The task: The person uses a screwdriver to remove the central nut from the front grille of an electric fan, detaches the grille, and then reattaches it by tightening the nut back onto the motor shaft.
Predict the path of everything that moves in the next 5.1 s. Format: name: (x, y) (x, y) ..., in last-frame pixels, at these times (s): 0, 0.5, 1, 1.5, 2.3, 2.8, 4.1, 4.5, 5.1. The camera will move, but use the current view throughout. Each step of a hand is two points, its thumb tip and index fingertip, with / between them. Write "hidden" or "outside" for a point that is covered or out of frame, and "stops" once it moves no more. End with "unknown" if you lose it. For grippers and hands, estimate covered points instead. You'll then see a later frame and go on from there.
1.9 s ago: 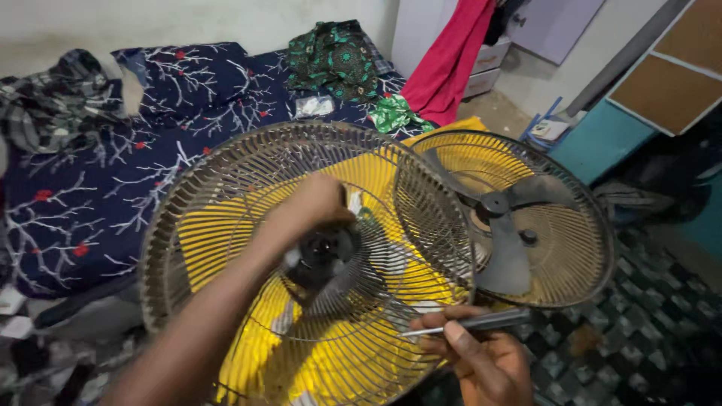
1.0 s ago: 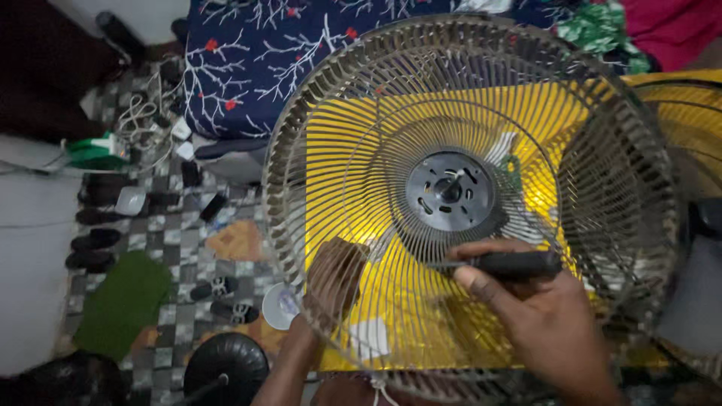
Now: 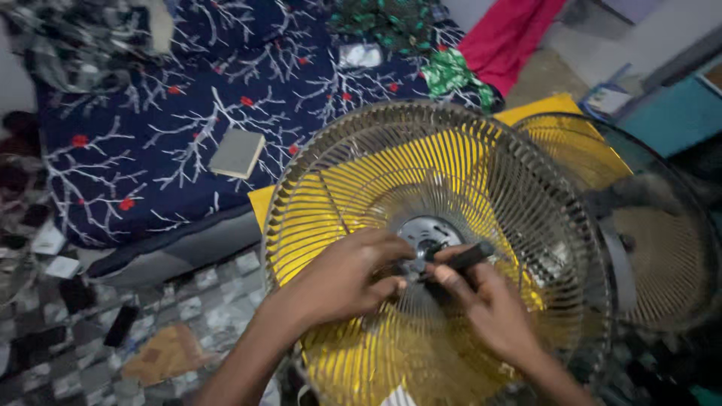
black-handled screwdriver: (460, 259) (464, 260) (447, 255) (458, 264) (447, 259) (447, 251) (456, 255) (449, 269) (532, 268)
left hand: (400, 285)/(410, 250) (386, 306)/(399, 275) (442, 262)/(465, 237) (475, 278)/(478, 253) (465, 275)/(465, 244) (477, 276)/(455, 244) (468, 282)/(471, 238) (470, 284)/(485, 229) (419, 260)/(414, 252)
right hand: (444, 270)/(439, 260) (446, 269)/(446, 260) (436, 272)/(431, 263) (464, 292)/(440, 267) (433, 276)/(431, 222) (440, 287)/(427, 238) (442, 290)/(436, 267) (440, 292)/(439, 249) (516, 276)/(507, 260)

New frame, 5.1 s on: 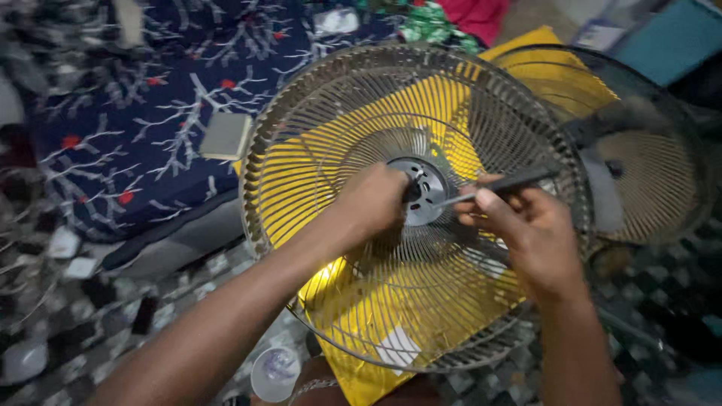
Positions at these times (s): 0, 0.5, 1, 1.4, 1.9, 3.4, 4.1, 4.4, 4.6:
black-handled screwdriver: (502, 186) (543, 200) (519, 159) (471, 144) (432, 142) (396, 128) (400, 139) (381, 131) (383, 127)
left hand: (400, 203)/(395, 197) (390, 214)/(372, 202) (298, 284)/(286, 271) (316, 260)/(317, 248) (203, 108)/(204, 96) (409, 129)/(387, 111) (407, 131)/(400, 107) (414, 130)/(384, 108) (408, 136)/(382, 115)
right hand: (486, 196)/(479, 184) (532, 214)/(515, 199) (501, 176)/(487, 162) (457, 157)/(451, 142) (416, 154)/(419, 145) (404, 163)/(388, 147) (403, 165)/(390, 156) (393, 160)/(385, 147) (394, 164)/(377, 143)

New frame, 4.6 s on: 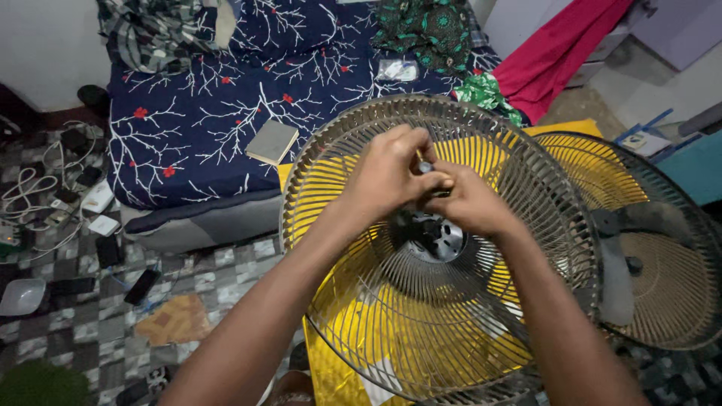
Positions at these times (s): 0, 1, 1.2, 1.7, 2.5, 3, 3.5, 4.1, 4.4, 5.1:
black-handled screwdriver: (424, 169) (436, 170) (443, 168) (437, 169) (439, 180) (561, 231) (528, 267) (537, 294) (534, 308) (665, 404)
left hand: (446, 182)/(426, 159) (448, 174)/(445, 141) (440, 178)/(447, 141) (444, 177)/(444, 161) (443, 176)/(458, 147) (408, 213)/(409, 213) (401, 215)/(408, 206) (401, 189)/(401, 179) (261, 268)/(260, 239) (342, 292)/(341, 285)
right hand: (425, 205)/(414, 182) (426, 202)/(420, 177) (427, 187)/(423, 176) (430, 203)/(422, 190) (421, 204)/(418, 192) (545, 242)/(543, 228) (528, 277)/(519, 259) (534, 306)/(523, 287) (534, 318)/(524, 294) outside/(647, 381)

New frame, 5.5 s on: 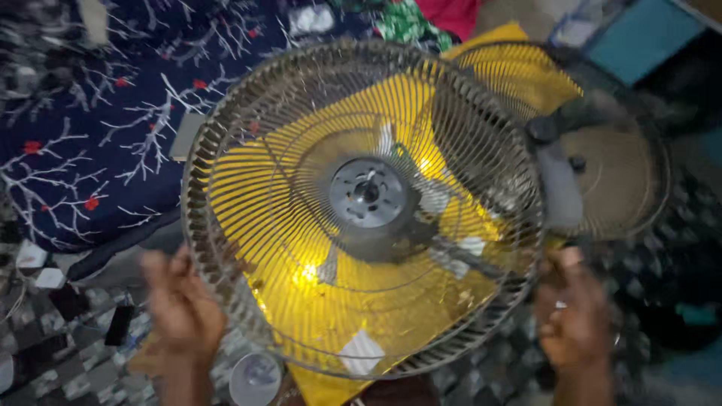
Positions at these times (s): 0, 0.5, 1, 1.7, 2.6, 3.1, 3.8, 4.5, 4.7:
black-handled screwdriver: (562, 295) hidden hidden hidden (473, 261) (468, 270) (461, 248) (455, 247) (454, 251)
wire fan grille with slotted hub: (367, 194) (385, 117) (593, 164) (525, 120) (542, 119) stops
black fan motor on pole: (371, 206) (371, 206) (371, 206) (371, 206) (372, 208) (369, 246) (373, 192) stops
left hand: (152, 261)/(199, 243) (226, 268)/(177, 233) (500, 163)/(441, 124) (498, 238)/(482, 212) (350, 209)/(332, 183) (350, 261)/(329, 227) (344, 185)/(327, 165) (448, 217)/(391, 179) (383, 227)/(376, 217)
right hand: (570, 248)/(541, 261) (581, 237)/(596, 203) outside (655, 163)/(654, 153) (464, 269)/(460, 259) (463, 280)/(464, 273) (459, 262)/(462, 263) (452, 267)/(449, 267) (453, 265)/(449, 267)

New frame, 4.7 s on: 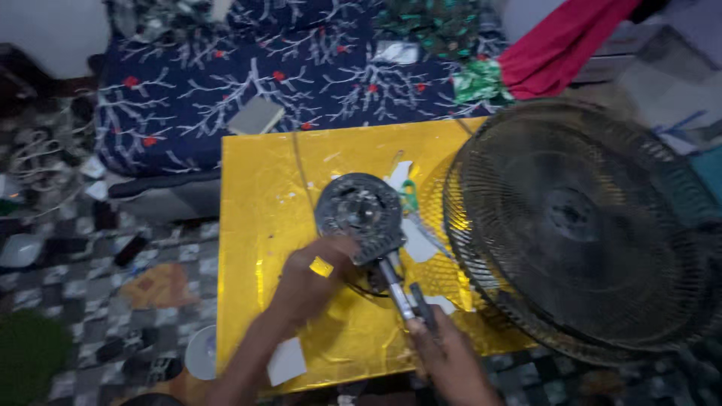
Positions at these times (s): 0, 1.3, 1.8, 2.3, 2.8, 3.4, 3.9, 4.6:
black-handled screwdriver: (423, 309) (709, 396) (680, 357) outside outside (554, 357) (562, 314) (578, 305)
wire fan grille with slotted hub: (572, 214) (573, 220) (567, 211) (602, 196) (407, 207) (366, 216) (368, 214) (363, 219)
left hand: (354, 254)/(359, 243) (371, 283)/(373, 275) (467, 236)/(436, 227) (448, 258)/(425, 210) (218, 252)/(241, 216) (216, 294)/(229, 256) (238, 331)/(230, 291) (196, 317)/(220, 301)
right hand: (415, 322)/(412, 323) (673, 358)/(678, 377) (636, 349)/(665, 361) (714, 388)/outside outside (518, 372)/(533, 370) (539, 336)/(554, 323) (555, 307)/(573, 295)

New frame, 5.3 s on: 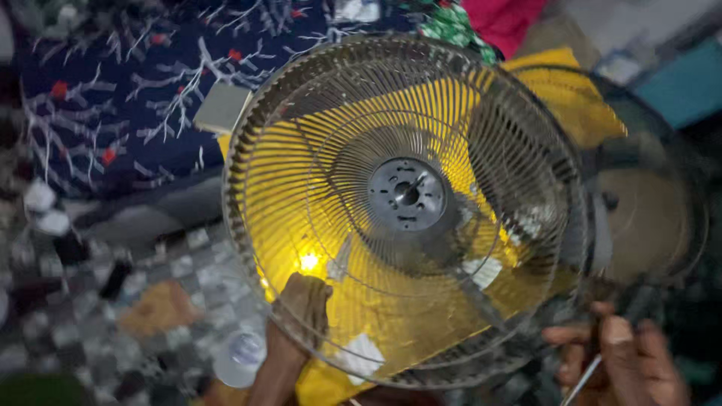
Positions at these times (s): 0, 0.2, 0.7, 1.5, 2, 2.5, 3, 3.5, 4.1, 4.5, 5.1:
black-handled screwdriver: (609, 344) outside (563, 219) (578, 170) (584, 169) (566, 135) (568, 148) (562, 144) (559, 138) (561, 145) (568, 160)
wire fan grille with slotted hub: (406, 196) (406, 196) (406, 196) (395, 211) (397, 215) (398, 211) (393, 213) (392, 210) stops
left hand: (301, 287)/(313, 290) (245, 296)/(247, 267) (369, 212)/(372, 198) (358, 195)/(358, 180) (357, 200)/(357, 186) (355, 215)/(359, 197) (350, 213)/(355, 190) (349, 225)/(360, 195) (352, 223)/(361, 196) (351, 217)/(356, 198) (347, 208)/(353, 193)
right hand: (612, 326)/(601, 310) outside/(625, 397) (548, 225)/(540, 215) (553, 172)/(561, 172) (557, 175)/(560, 178) (543, 141)/(548, 147) (546, 155)/(546, 153) (540, 153)/(544, 156) (538, 147)/(543, 151) (541, 152)/(547, 155) (548, 168)/(553, 173)

